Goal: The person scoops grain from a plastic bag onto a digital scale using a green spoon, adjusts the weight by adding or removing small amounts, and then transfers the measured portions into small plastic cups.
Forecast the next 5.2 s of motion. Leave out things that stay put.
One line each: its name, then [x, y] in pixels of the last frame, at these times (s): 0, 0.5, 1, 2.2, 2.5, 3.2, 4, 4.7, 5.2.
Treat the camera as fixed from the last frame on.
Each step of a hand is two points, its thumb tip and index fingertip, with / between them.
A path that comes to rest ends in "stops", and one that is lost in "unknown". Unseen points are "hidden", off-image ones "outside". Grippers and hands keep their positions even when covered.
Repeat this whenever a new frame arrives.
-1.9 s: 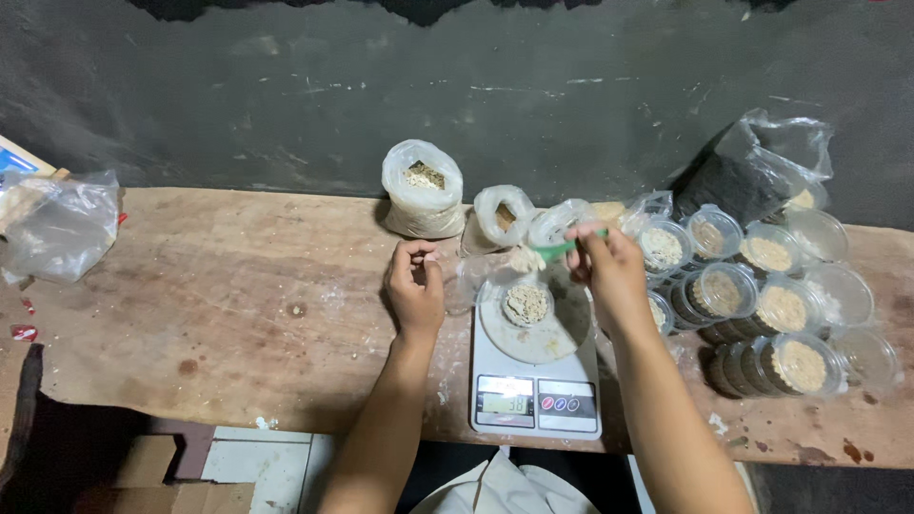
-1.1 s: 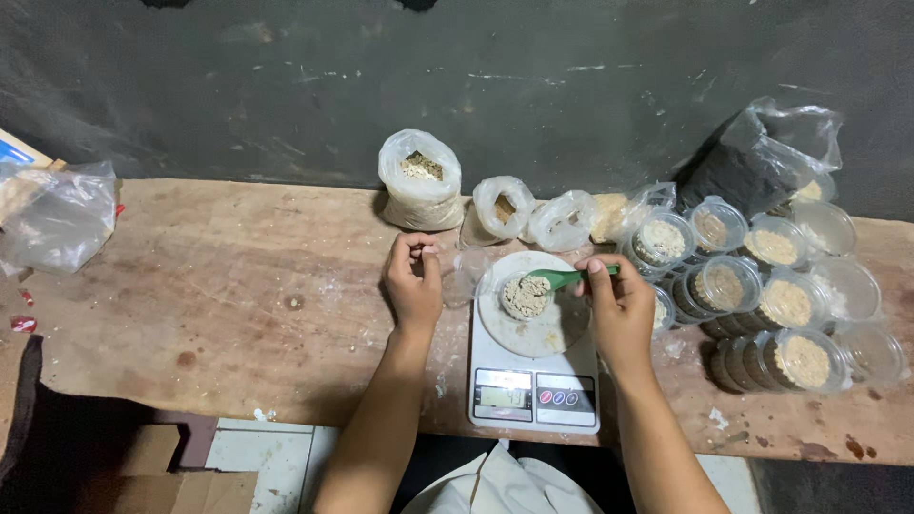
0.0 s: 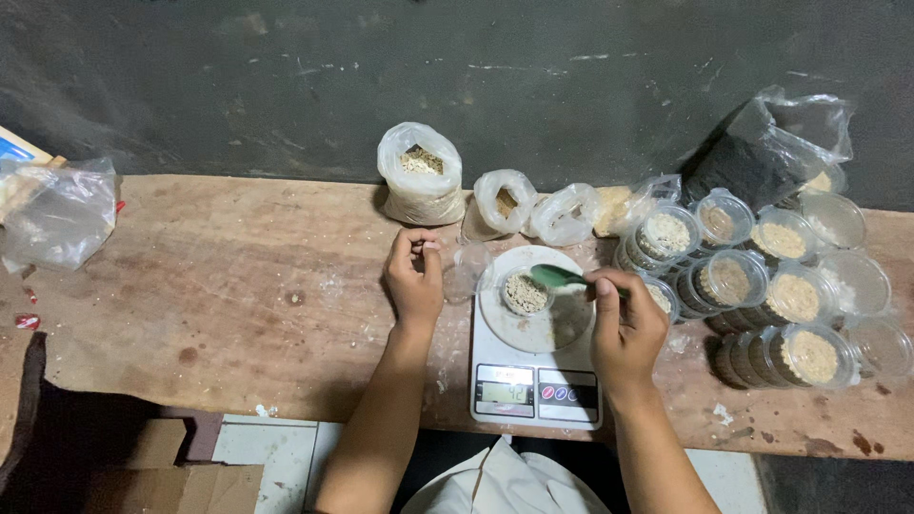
green plastic spoon: [566, 277] [564, 283] [559, 291] [548, 289] [521, 183] [447, 158] [532, 175] [566, 272] [578, 252]
left hand: [428, 243]/[434, 242] [429, 243]/[436, 242] [426, 243]/[434, 240] [423, 242]/[431, 239] [418, 243]/[409, 216] [432, 244]/[404, 194] [421, 243]/[417, 227] [420, 245]/[420, 235] [420, 244]/[420, 235]
right hand: [609, 276]/[589, 277] [595, 278]/[579, 281] [592, 281]/[576, 286] [577, 284]/[561, 290] [557, 170]/[538, 174] [458, 142]/[444, 147] [565, 160]/[548, 159] [595, 254]/[581, 259] [614, 237]/[597, 241]

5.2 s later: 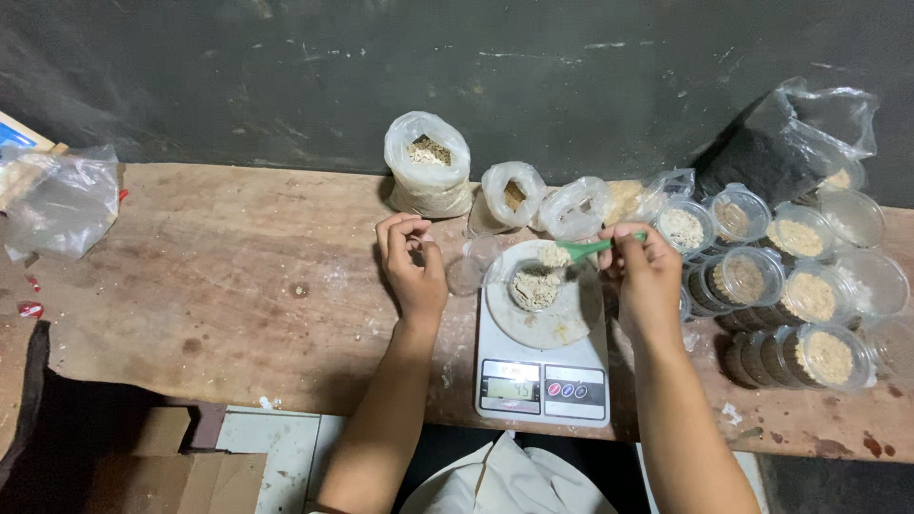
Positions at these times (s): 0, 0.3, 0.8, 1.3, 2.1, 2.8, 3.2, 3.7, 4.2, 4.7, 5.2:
green plastic spoon: [587, 248] [556, 175] [448, 155] [448, 165] stops
small clear lidded cup of grain: [534, 287] [534, 287] [534, 287] [531, 292] [542, 299] [544, 308] [542, 312] [537, 318] [440, 280] [422, 280] [420, 282]
small clear lidded cup of grain: [683, 300] [683, 300] [683, 300] [683, 300] [683, 300] [683, 300] [683, 300] [683, 300] [657, 300] [644, 295] [543, 297]
left hand: [425, 238]/[425, 229] [424, 237]/[424, 226] [423, 232]/[425, 220] [507, 274]/[516, 261] [535, 305]/[528, 277] [536, 303]/[538, 293] [532, 308]/[534, 299] [514, 298]/[527, 303] [441, 280]/[430, 272] [421, 278]/[410, 255] [527, 333]/[519, 262]
right hand: [624, 233]/[606, 237] [588, 159]/[571, 156] [453, 157]/[457, 108] [635, 288]/[630, 265] [572, 296]/[557, 285] [552, 301]/[548, 294] [547, 304]/[544, 294] [543, 305]/[537, 300] [650, 330]/[660, 300] [644, 322]/[649, 316] [541, 334]/[542, 311]

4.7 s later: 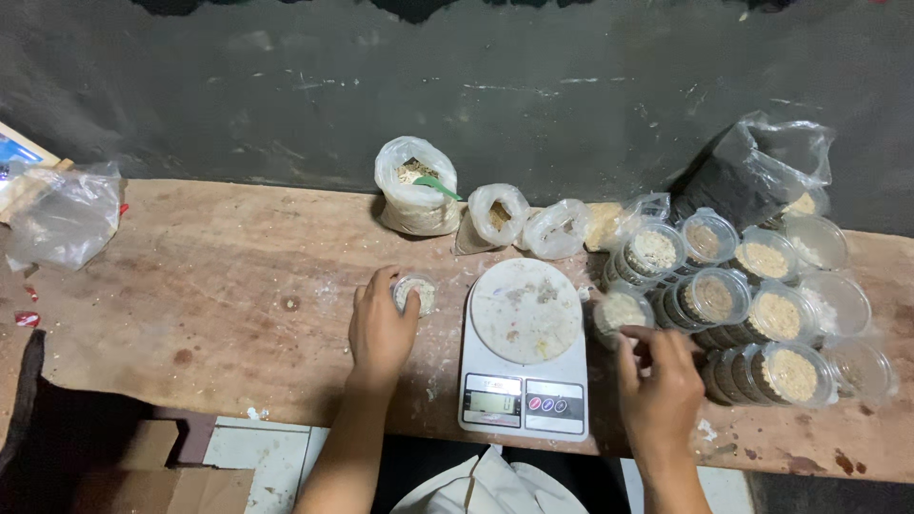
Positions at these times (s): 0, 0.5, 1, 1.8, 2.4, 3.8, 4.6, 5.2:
green plastic spoon: [437, 186] [437, 186] [437, 186] [437, 186] [437, 186] [441, 163] [458, 156] [530, 150]
small clear lidded cup of grain: [621, 313] [525, 314] [526, 312] [527, 309] stops
left hand: [411, 294]/[401, 271] [511, 348]/[503, 279] [528, 343]/[512, 273] [532, 342]/[511, 269] [528, 339]/[505, 269] [437, 250]/[425, 214] [502, 300]/[493, 303] [496, 292]/[480, 300]
right hand: [624, 339]/[628, 333] [524, 350]/[525, 327] [556, 346]/[553, 344] [555, 330]/[549, 338] [552, 291]/[536, 284] [435, 161]/[439, 173] [469, 139]/[458, 155] [544, 133]/[532, 138]

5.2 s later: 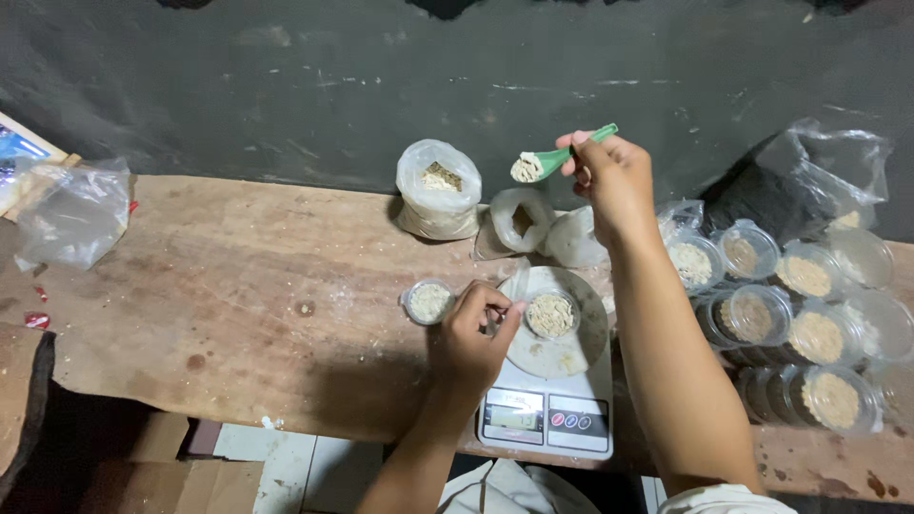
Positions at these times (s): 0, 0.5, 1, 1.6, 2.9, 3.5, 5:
green plastic spoon: [558, 156] [585, 263] [596, 307] [642, 307] [670, 322] [590, 321] [622, 293]
left hand: [519, 306]/[503, 314] [514, 310]/[497, 318] [513, 313]/[498, 320] [477, 326]/[472, 312] [439, 343]/[429, 317] [452, 345]/[466, 325] [466, 339]/[468, 328]
right hand: [574, 138]/[560, 142] [605, 253]/[589, 254] [608, 298]/[592, 298] [666, 299]/[647, 295] [696, 317]/[675, 313] [611, 311]/[597, 309] [646, 279]/[628, 281]

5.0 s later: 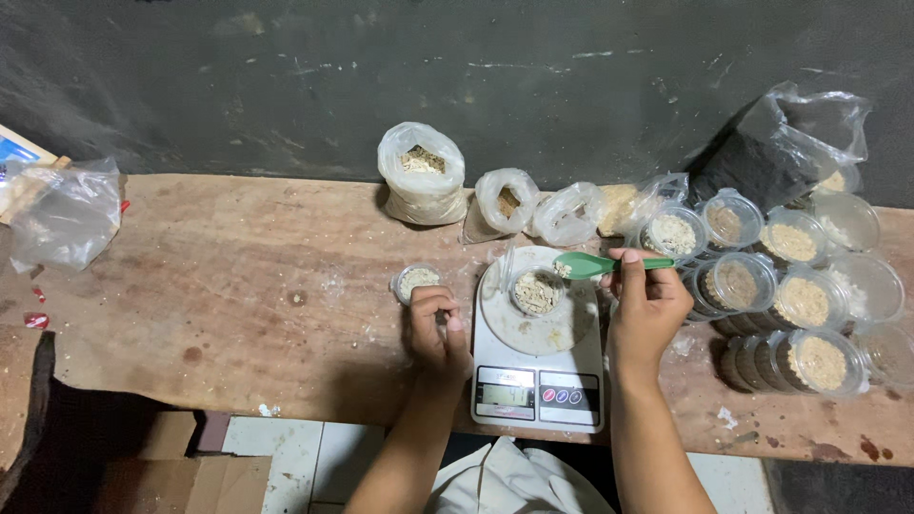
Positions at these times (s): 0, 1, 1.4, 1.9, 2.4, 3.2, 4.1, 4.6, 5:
green plastic spoon: [606, 264] [574, 278] [592, 270] [594, 271] [543, 160] [566, 293] [558, 301] [559, 294] [582, 268]
left hand: [453, 316]/[456, 307] [451, 311]/[457, 309] [450, 310]/[458, 310] [450, 311]/[456, 311] [446, 309]/[455, 310] [446, 309]/[454, 311] [489, 324]/[498, 316] [491, 326]/[500, 318] [466, 316]/[462, 306]
right hand: [631, 250]/[614, 254] [591, 264]/[575, 266] [613, 255]/[598, 258] [619, 254]/[600, 257] [562, 142]/[545, 143] [583, 280]/[572, 286] [574, 288]/[559, 289] [577, 275]/[561, 278] [606, 250]/[591, 255]

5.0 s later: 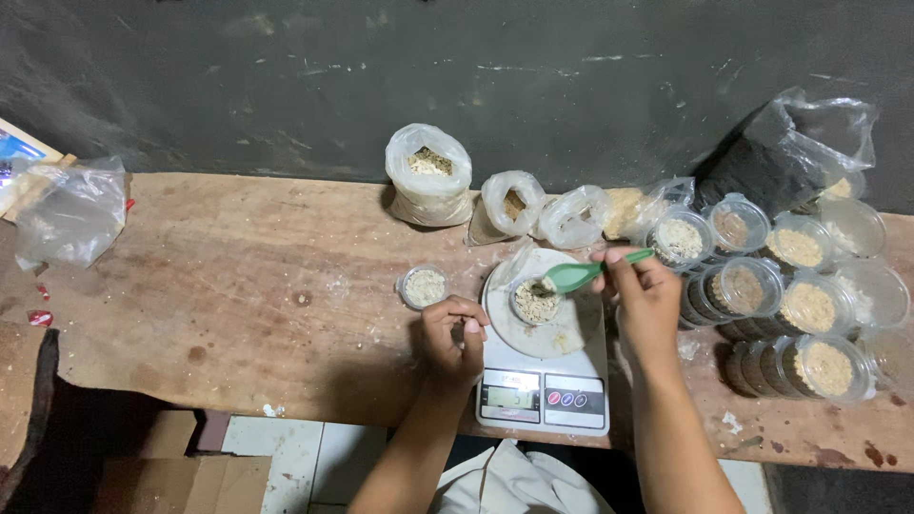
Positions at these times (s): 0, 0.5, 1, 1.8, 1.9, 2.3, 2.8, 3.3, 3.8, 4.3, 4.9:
green plastic spoon: [588, 271] [619, 236] [532, 139] [562, 294] [560, 297] [560, 304] [552, 302] [557, 301] [554, 306] [556, 302] [567, 298]
left hand: [472, 318]/[468, 308] [465, 319]/[458, 312] [462, 317]/[455, 309] [490, 303]/[490, 300] [491, 304]/[496, 303] [505, 303]/[496, 305] [501, 306]/[497, 311] [502, 308]/[498, 311] [504, 308]/[501, 312] [504, 309]/[502, 313] [505, 325]/[516, 302]
right hand: [613, 253]/[598, 258] [643, 218]/[628, 219] [553, 123]/[540, 122] [581, 283]/[570, 289] [580, 287]/[568, 293] [578, 295]/[566, 299] [568, 292]/[554, 292] [576, 291]/[562, 294] [572, 300]/[559, 298] [576, 290]/[560, 292] [589, 286]/[573, 289]

